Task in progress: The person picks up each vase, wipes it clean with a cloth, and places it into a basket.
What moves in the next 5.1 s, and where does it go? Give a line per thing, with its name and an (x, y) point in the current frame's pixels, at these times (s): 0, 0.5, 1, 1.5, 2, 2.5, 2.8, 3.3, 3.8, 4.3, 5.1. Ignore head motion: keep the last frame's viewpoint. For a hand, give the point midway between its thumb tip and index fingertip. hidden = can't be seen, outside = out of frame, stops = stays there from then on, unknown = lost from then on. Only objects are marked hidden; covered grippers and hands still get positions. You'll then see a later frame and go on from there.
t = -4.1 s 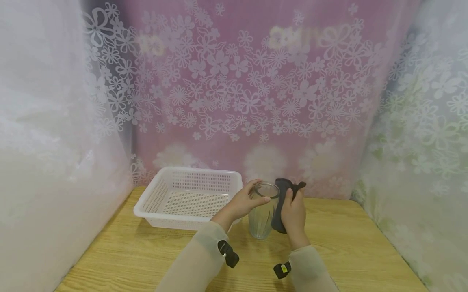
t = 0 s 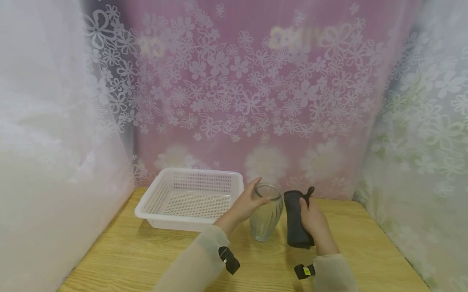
dark gray folded cloth: (296, 219) (297, 217) (296, 215) (294, 211) (291, 204) (282, 201) (282, 201) (283, 205) (283, 212) (282, 216) (281, 230)
right hand: (309, 197) (310, 195) (311, 194) (309, 190) (304, 189) (291, 189) (294, 187) (296, 188) (298, 191) (296, 195) (289, 205)

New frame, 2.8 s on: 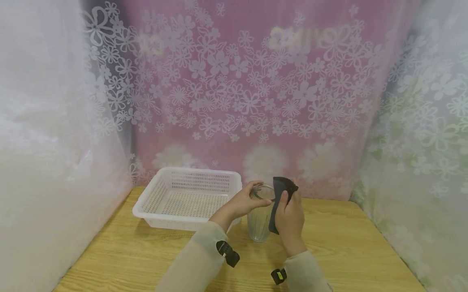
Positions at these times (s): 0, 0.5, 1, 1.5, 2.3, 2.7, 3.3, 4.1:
dark gray folded cloth: (281, 201) (282, 206) (282, 212) (281, 216) (279, 230) (279, 232) (278, 237) (281, 237)
right hand: (292, 187) (295, 188) (297, 191) (294, 195) (287, 205) (287, 207) stops

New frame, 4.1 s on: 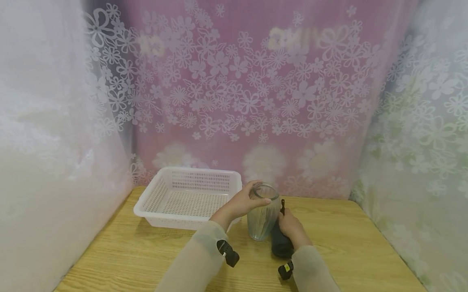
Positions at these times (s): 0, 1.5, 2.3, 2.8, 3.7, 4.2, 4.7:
dark gray folded cloth: (281, 236) (290, 204) (280, 199) (281, 203) (280, 214) (279, 219) (278, 225)
right hand: (286, 210) (308, 183) (292, 185) (295, 188) (296, 194) (293, 199) (290, 203)

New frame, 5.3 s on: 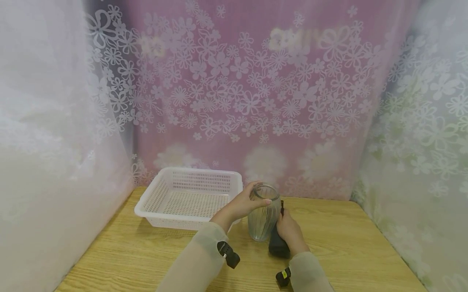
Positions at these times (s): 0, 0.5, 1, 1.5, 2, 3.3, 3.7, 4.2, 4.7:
dark gray folded cloth: (279, 234) (279, 237) (285, 231) (290, 217) (292, 207) (282, 202) (282, 205) (282, 211) (281, 218)
right hand: (286, 209) (283, 211) (292, 208) (302, 194) (310, 184) (296, 187) (298, 187) (298, 191) (294, 199)

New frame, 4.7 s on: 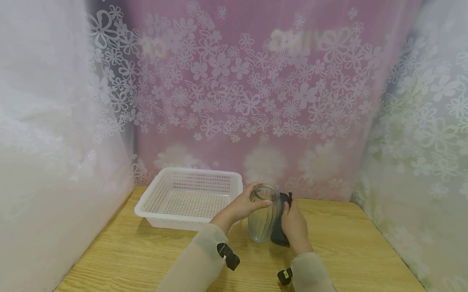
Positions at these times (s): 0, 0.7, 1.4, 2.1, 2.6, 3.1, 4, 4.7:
dark gray folded cloth: (281, 219) (279, 232) (278, 238) (282, 238) (291, 235) (309, 235) (339, 229) (339, 231)
right hand: (294, 199) (287, 209) (284, 213) (285, 213) (293, 213) (310, 216) (331, 215) (326, 221)

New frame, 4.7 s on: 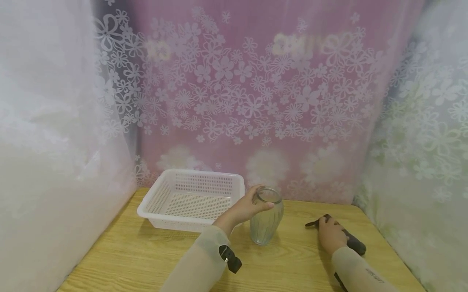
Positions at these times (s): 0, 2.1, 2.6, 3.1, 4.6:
clear ribbed glass vase: (266, 216) (268, 217) (269, 220) (273, 226) (227, 191)
left hand: (272, 193) (273, 202) (274, 203) (277, 209) (226, 179)

